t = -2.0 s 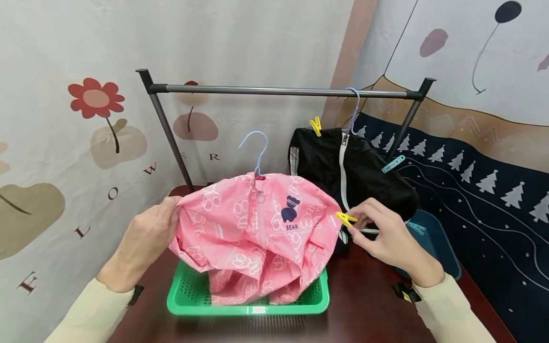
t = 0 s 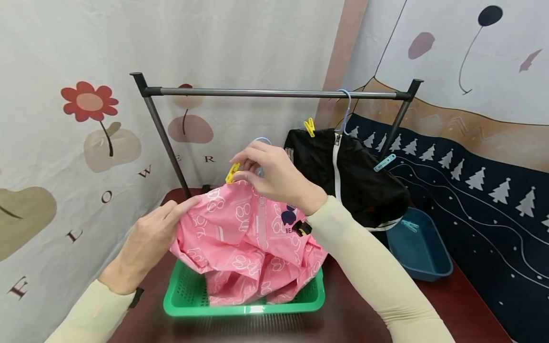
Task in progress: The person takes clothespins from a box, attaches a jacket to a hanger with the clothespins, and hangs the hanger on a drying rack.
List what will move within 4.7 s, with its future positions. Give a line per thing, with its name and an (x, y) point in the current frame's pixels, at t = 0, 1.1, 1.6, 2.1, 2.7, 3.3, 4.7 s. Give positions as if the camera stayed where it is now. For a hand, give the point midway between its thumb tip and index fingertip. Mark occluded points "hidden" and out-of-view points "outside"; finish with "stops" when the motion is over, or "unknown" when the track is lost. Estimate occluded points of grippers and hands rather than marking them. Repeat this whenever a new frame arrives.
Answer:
light blue hanger: (263, 140) (271, 166) (268, 169) (267, 170) (267, 170) (261, 176) (249, 172)
yellow clothespin: (232, 173) (219, 197) (214, 191) (215, 191) (214, 191) (209, 195) (197, 196)
left hand: (185, 216) (185, 211) (180, 211) (178, 208) (183, 211) (177, 215) (170, 220)
right hand: (226, 172) (206, 189) (199, 187) (205, 189) (230, 200) (284, 203) (410, 177)

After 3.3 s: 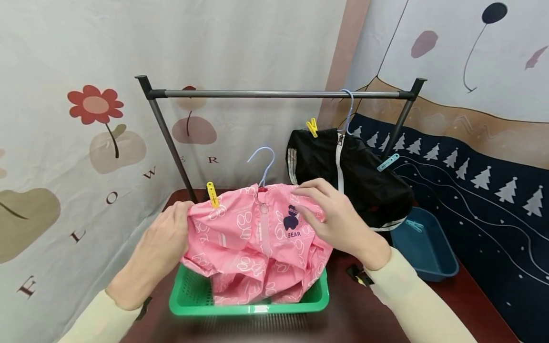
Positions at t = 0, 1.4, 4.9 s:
light blue hanger: (264, 176) (252, 173) (250, 174)
yellow clothespin: (213, 195) (201, 197) (199, 199)
right hand: (287, 203) (414, 177) unknown

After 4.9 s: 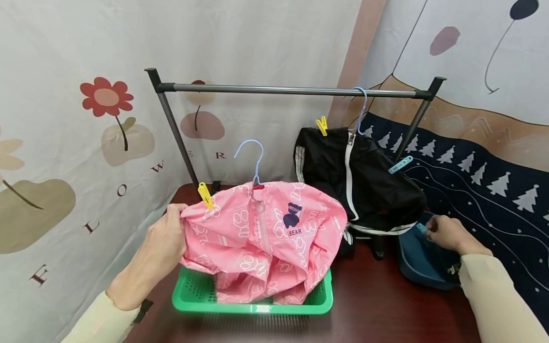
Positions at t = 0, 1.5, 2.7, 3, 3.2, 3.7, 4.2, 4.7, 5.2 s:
blue clothespin: hidden (426, 230) (417, 240) (411, 244) (405, 246) (391, 246) (377, 238) (365, 230) (356, 222)

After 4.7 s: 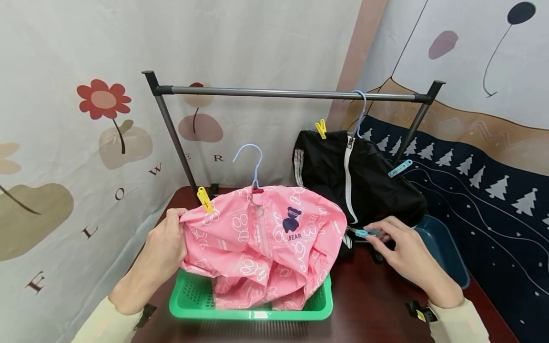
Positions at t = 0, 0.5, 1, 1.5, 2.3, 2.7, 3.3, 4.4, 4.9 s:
blue clothespin: (365, 233) (356, 226) (348, 217) (331, 202) (312, 187) (301, 187) (298, 193) stops
right hand: (360, 237) (351, 227) (345, 219) (329, 203) (310, 182) (300, 178) (291, 184) (290, 192) (304, 203)

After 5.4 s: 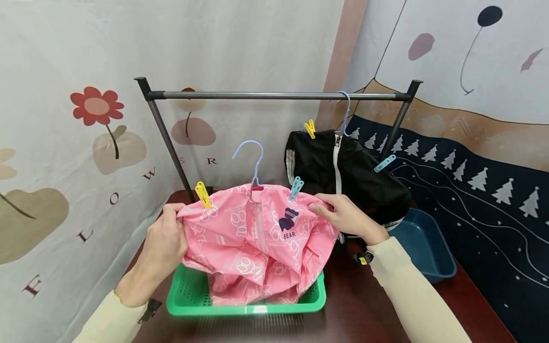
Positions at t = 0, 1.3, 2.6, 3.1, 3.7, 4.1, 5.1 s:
pink jacket: (259, 240) (257, 240) (262, 232) (267, 229) (268, 225) (271, 221) (275, 221)
light blue hanger: (256, 172) (250, 167) (266, 154) (274, 148) (279, 142) (284, 139) (288, 139)
yellow clothespin: (203, 194) (201, 189) (220, 168) (227, 161) (231, 154) (237, 149) (242, 149)
blue clothespin: (296, 188) (293, 188) (308, 178) (315, 173) (319, 171) (324, 167) (326, 170)
green plastic basket: (246, 278) (246, 278) (246, 278) (244, 268) (228, 267) (224, 265) (224, 263)
left hand: (176, 215) (176, 206) (175, 236) (181, 247) (165, 247) (161, 247) (200, 239)
right hand: (302, 210) (298, 211) (309, 201) (315, 197) (320, 194) (324, 189) (325, 191)

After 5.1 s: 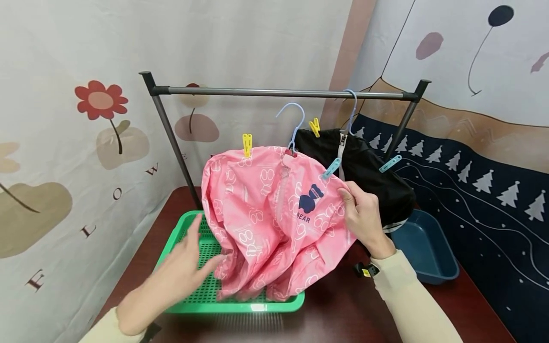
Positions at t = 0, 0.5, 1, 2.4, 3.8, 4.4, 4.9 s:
pink jacket: (279, 219) (280, 219) (281, 221) (275, 219) (291, 196) (309, 182) (324, 184)
light blue hanger: (293, 137) (293, 139) (288, 143) (285, 149) (305, 133) (317, 122) (318, 125)
yellow clothespin: (247, 146) (248, 147) (243, 152) (244, 155) (271, 136) (285, 127) (293, 132)
blue clothespin: (331, 169) (330, 171) (325, 175) (322, 179) (340, 168) (354, 162) (357, 156)
left hand: (204, 235) (253, 254) (276, 270) (262, 247) (267, 196) (289, 170) (303, 176)
right hand: (330, 190) (329, 193) (325, 197) (321, 202) (340, 191) (355, 184) (360, 177)

